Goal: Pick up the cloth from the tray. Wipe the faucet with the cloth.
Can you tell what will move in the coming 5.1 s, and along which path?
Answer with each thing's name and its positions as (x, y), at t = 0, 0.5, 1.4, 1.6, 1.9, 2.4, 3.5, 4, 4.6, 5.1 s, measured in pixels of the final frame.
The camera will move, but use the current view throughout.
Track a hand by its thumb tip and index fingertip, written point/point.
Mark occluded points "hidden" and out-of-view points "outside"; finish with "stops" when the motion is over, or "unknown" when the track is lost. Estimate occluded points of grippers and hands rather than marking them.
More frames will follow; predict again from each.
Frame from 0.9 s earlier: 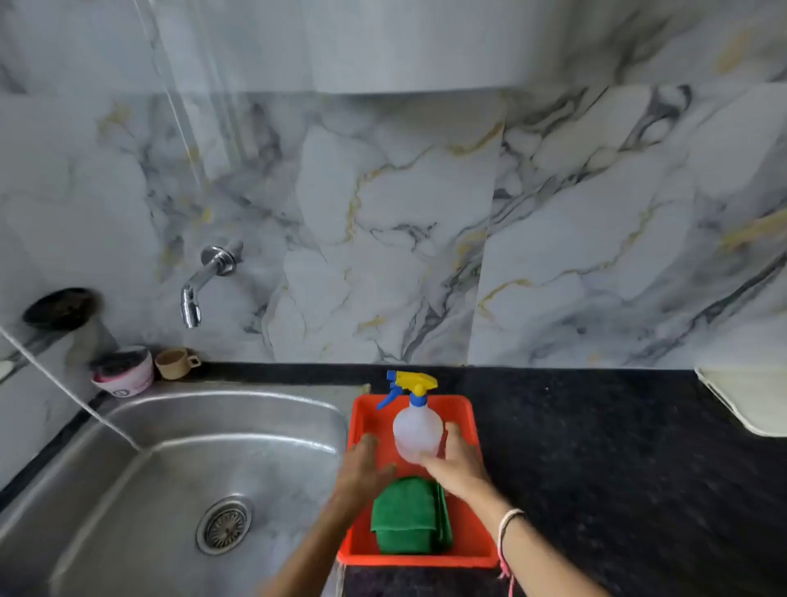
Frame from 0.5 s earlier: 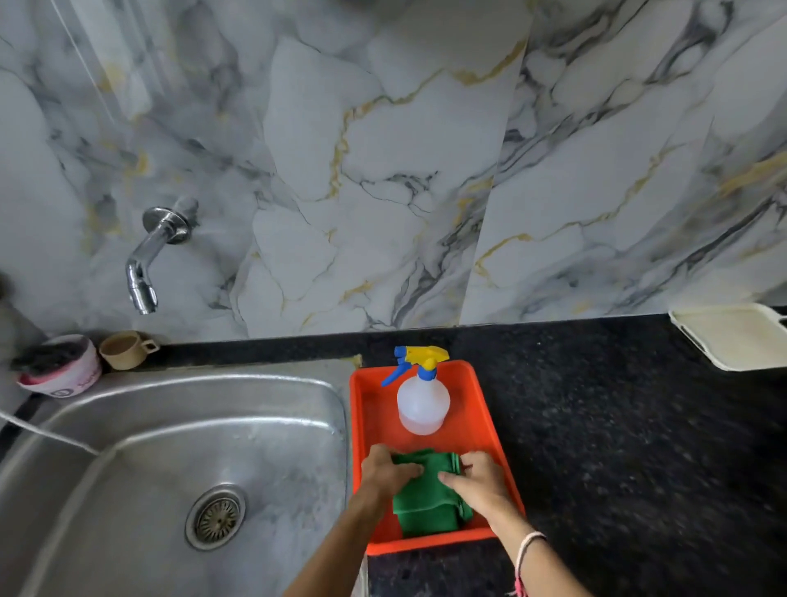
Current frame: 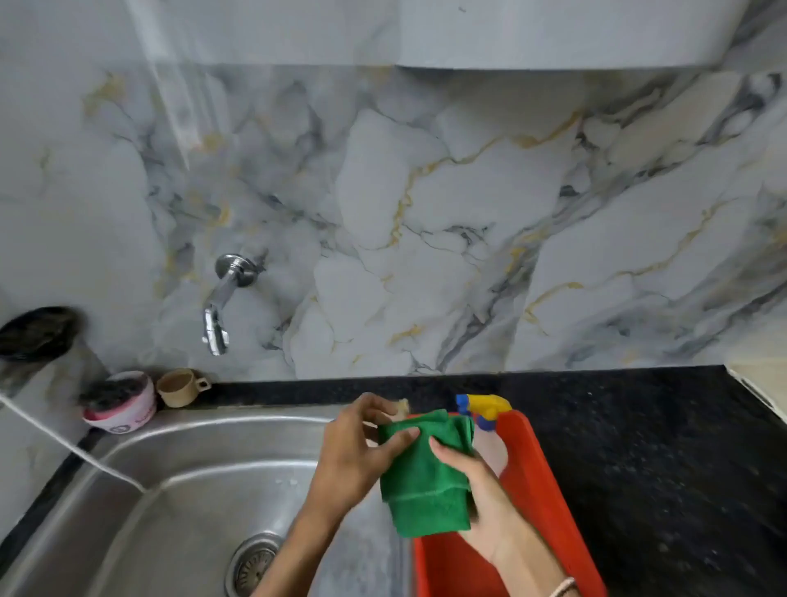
green folded cloth: (425, 475) (237, 257) (199, 303) (179, 277) (254, 301) (189, 284) (205, 308) (207, 367) (199, 305) (293, 465)
left hand: (414, 429)/(397, 417) (144, 233)/(128, 199) (169, 225)/(146, 186) (171, 226)/(149, 188) (170, 227)/(148, 188) (171, 227)/(149, 188) (174, 227)/(150, 188) (172, 226)/(151, 187) (173, 227)/(147, 188) (236, 387)/(235, 376)
right hand: (419, 447)/(406, 437) (259, 277)/(242, 239) (212, 317)/(205, 309) (191, 291)/(188, 291) (259, 303)/(258, 292) (179, 269)/(206, 262) (250, 256)/(189, 288) (221, 332)/(215, 353) (179, 343)/(192, 287) (295, 464)/(301, 436)

